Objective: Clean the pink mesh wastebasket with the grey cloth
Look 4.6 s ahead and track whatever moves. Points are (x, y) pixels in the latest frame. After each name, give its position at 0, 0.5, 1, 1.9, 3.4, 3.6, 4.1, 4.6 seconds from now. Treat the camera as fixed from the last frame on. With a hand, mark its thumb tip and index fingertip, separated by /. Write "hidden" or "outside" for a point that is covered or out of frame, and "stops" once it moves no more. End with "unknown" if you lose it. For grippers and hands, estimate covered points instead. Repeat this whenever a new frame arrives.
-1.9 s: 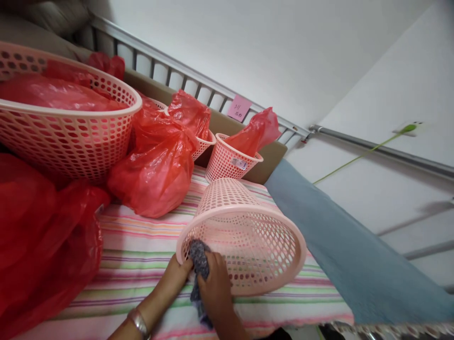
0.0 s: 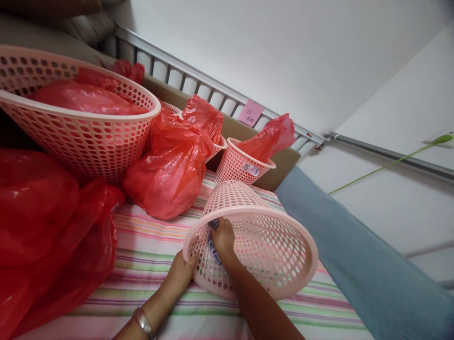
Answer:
pink mesh wastebasket: (247, 241) (241, 236) (239, 239) (241, 234) (242, 231) (241, 232) (239, 233) (240, 228)
grey cloth: (214, 241) (215, 225) (200, 282) (213, 232) (210, 250) (208, 279) (208, 247) (211, 228)
left hand: (201, 250)/(202, 240) (196, 238)/(195, 227) (194, 240)/(192, 229) (193, 243)/(197, 238) (204, 254)/(203, 242) (203, 255)/(201, 242) (192, 248)/(195, 234) (196, 250)/(199, 242)
right hand: (217, 227)/(218, 218) (219, 217)/(219, 210) (205, 286)/(201, 261) (216, 222)/(216, 215) (213, 237)/(212, 228) (216, 280)/(211, 259) (212, 236)/(211, 224) (210, 217)/(210, 211)

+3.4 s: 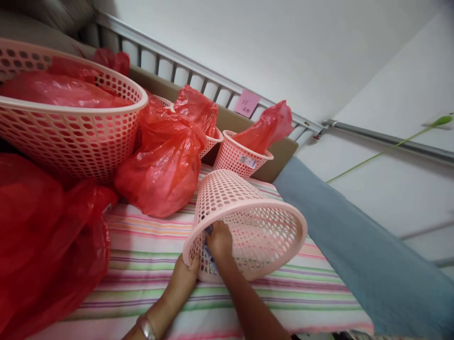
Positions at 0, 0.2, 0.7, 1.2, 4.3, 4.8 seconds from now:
pink mesh wastebasket: (240, 226) (239, 227) (237, 227) (239, 223) outside hidden
grey cloth: (209, 246) (208, 275) (207, 243) (210, 224) hidden hidden
left hand: (202, 250)/(202, 238) (202, 251)/(200, 238) (190, 246)/(193, 231) (195, 247)/(197, 238) (262, 227)/(247, 238) outside/(387, 298)
right hand: (212, 232)/(211, 223) (216, 275)/(210, 254) (211, 232)/(210, 219) (209, 213)/(208, 207) outside outside

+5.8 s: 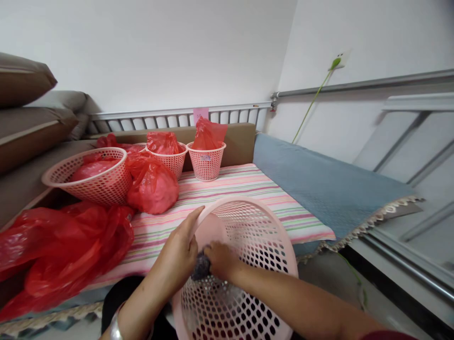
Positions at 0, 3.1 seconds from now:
pink mesh wastebasket: (234, 270) (232, 261)
grey cloth: (201, 265) (199, 233)
left hand: (194, 236)/(205, 206) (187, 244)/(193, 216)
right hand: (211, 258)/(207, 250) (194, 236)/(190, 229)

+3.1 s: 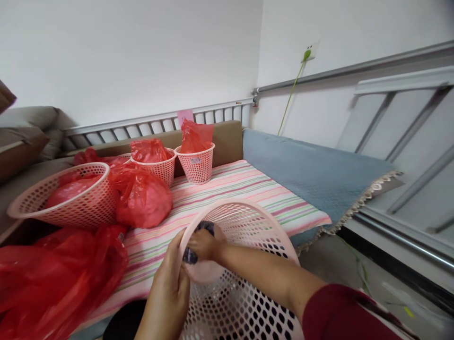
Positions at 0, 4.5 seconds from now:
grey cloth: (198, 242) (212, 268)
right hand: (194, 247)/(189, 240) (208, 273)/(206, 267)

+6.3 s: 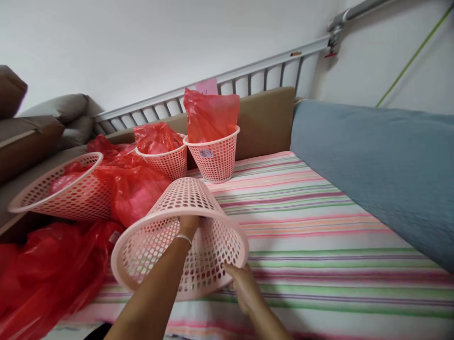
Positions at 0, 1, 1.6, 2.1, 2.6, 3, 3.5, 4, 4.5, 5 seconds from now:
pink mesh wastebasket: (182, 241) (188, 244) (186, 242) (192, 245) (176, 254) (179, 254) (185, 252) (182, 247) (184, 251) (185, 250)
grey cloth: (199, 265) (215, 279) (203, 220) (216, 258) (188, 227) (194, 228) (215, 267) (192, 221) (205, 245) (212, 255)
left hand: (204, 210)/(201, 203) (212, 280)/(220, 276) (203, 218)/(201, 213) (224, 271)/(219, 262) (194, 221)/(189, 216) (200, 229)/(196, 227) (221, 278)/(219, 268) (199, 216)/(195, 210) (218, 245)/(215, 251) (223, 269)/(214, 242)
right hand: (223, 264)/(222, 254) (232, 254)/(232, 245) (238, 244)/(238, 235) (240, 252)/(239, 242) (224, 259)/(221, 250) (230, 249)/(227, 244) (233, 254)/(231, 245) stops

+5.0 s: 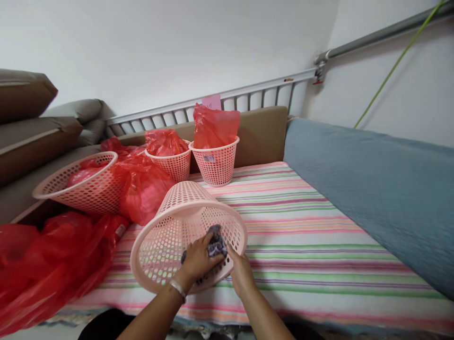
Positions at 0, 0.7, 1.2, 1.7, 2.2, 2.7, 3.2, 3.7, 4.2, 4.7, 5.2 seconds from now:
pink mesh wastebasket: (188, 239) (192, 237) (191, 232) (193, 237) (187, 236) (194, 232) (197, 236) (193, 237) (199, 237) (191, 240) (190, 240)
grey cloth: (212, 244) (210, 241) (202, 214) (223, 272) (201, 216) (211, 236) (216, 261) (204, 215) (226, 263) (205, 224) (207, 235)
left hand: (221, 256)/(214, 234) (211, 244)/(212, 242) (205, 212)/(202, 208) (228, 276)/(228, 268) (206, 212)/(203, 208) (219, 233)/(216, 229) (219, 259)/(220, 252) (209, 211)/(206, 206) (230, 266)/(228, 257) (207, 219)/(204, 216) (212, 230)/(210, 227)
right hand: (228, 243)/(227, 237) (236, 229)/(235, 228) (235, 237)/(234, 235) (233, 238)/(232, 237) (231, 239)/(228, 236) (231, 239)/(231, 236) (238, 233)/(238, 232) (236, 240)/(236, 235) (237, 242)/(238, 237) (232, 245)/(231, 240) (231, 244)/(232, 240)

